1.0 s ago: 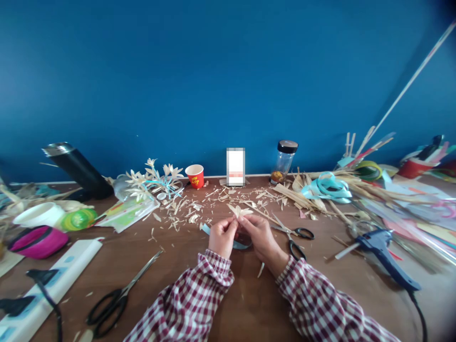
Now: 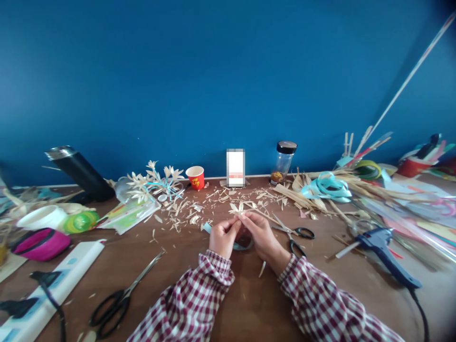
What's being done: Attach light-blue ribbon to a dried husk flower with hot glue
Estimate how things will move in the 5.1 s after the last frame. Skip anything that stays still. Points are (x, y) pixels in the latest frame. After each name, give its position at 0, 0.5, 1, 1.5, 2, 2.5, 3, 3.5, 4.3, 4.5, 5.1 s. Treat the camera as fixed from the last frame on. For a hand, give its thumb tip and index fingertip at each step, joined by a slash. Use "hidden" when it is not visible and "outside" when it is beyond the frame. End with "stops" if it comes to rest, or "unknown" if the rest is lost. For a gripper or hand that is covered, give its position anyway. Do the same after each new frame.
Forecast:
dried husk flower: (237, 209) (238, 208) (233, 209) (239, 213) (237, 212) (234, 211) (225, 208) (233, 207) (239, 210) stops
left hand: (242, 221)/(242, 219) (242, 220)/(242, 220) (238, 217)/(238, 217) (243, 222)/(243, 222) (244, 223)/(242, 222) (241, 220)/(239, 220) (232, 216)/(230, 215) (236, 217)/(233, 216) (242, 222)/(238, 216) (241, 221)/(239, 217) (238, 223)/(238, 219)
right hand: (242, 216)/(239, 219) (243, 216)/(240, 219) (244, 220)/(243, 202) (251, 208)/(247, 197) (256, 208)/(247, 200) (255, 208)/(246, 202) (243, 228)/(243, 228) (248, 215)/(246, 217) (244, 215)/(241, 220) (243, 216)/(241, 221) (242, 219)/(239, 223)

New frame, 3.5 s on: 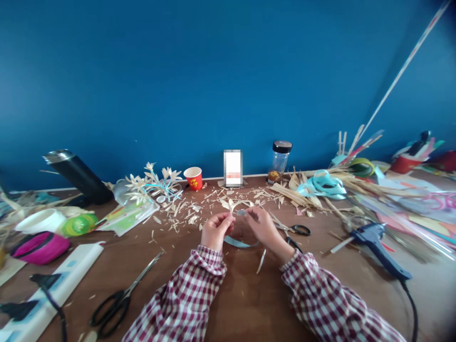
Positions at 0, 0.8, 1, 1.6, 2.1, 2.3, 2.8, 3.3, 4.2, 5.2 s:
left hand: (234, 216)/(230, 215) (240, 220)/(236, 215) (238, 220)/(237, 216) (236, 222)/(235, 218) (234, 223)/(239, 219) (235, 224)/(240, 218) (234, 216)/(238, 219) (236, 217)/(236, 217) (236, 220)/(236, 218) (231, 215)/(229, 216)
right hand: (245, 214)/(244, 216) (241, 214)/(239, 219) (240, 215)/(238, 220) (239, 218)/(236, 222) (239, 220)/(234, 224) (239, 220)/(235, 222) (241, 216)/(239, 219) (238, 218)/(237, 222) (239, 218)/(236, 221) (242, 219)/(238, 220)

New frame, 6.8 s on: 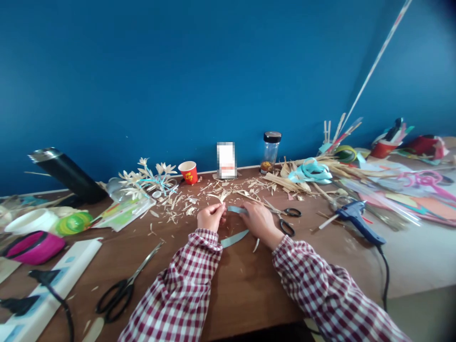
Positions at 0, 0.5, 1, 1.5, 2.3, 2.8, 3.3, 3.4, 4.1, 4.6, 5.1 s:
dried husk flower: (221, 198) (224, 198) (228, 198) (229, 199) (231, 199) (229, 199) (231, 200) (231, 199) (222, 195) (219, 194) (219, 194)
blue hot glue gun: (353, 213) (353, 213) (353, 213) (353, 213) (353, 213) (357, 213) (366, 185) (358, 179) (259, 173) (246, 196) (246, 198)
left hand: (227, 204)/(226, 204) (228, 206)/(227, 203) (233, 207)/(230, 203) (235, 205)/(232, 204) (235, 207)/(231, 205) (234, 207)/(231, 205) (236, 207)/(232, 206) (237, 207)/(233, 207) (228, 203)/(226, 203) (223, 200)/(222, 202) (224, 201)/(222, 203)
right hand: (243, 213)/(242, 210) (242, 211)/(238, 212) (240, 208)/(243, 213) (241, 211)/(240, 213) (299, 234)/(291, 227) (365, 225)/(371, 222) (374, 201)/(370, 198) (360, 198)/(359, 196) (264, 183)/(266, 195) (255, 199)/(245, 211) (253, 201)/(245, 214)

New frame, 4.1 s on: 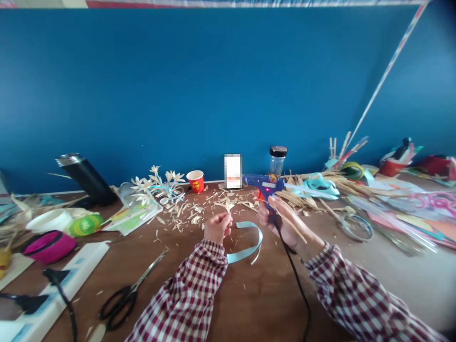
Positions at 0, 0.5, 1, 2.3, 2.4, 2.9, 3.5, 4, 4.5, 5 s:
blue hot glue gun: (266, 187) (252, 209) stops
right hand: (270, 197)/(271, 209) (261, 213)/(250, 223) (259, 215)/(250, 226) stops

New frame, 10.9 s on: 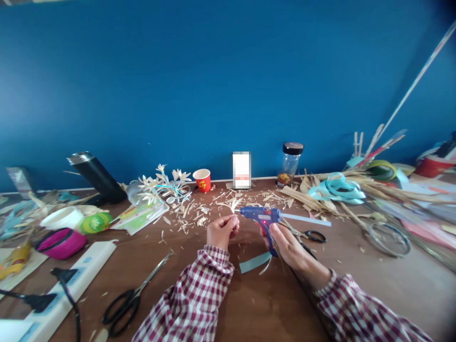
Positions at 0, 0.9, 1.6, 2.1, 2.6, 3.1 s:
blue hot glue gun: (264, 217) (263, 216) (272, 212) (368, 228) (388, 243) (390, 247)
right hand: (270, 222)/(266, 238) (270, 222)/(265, 237) (273, 220)/(268, 231) (370, 245)/(380, 233) (378, 252)/(394, 244) (264, 221)/(265, 225)

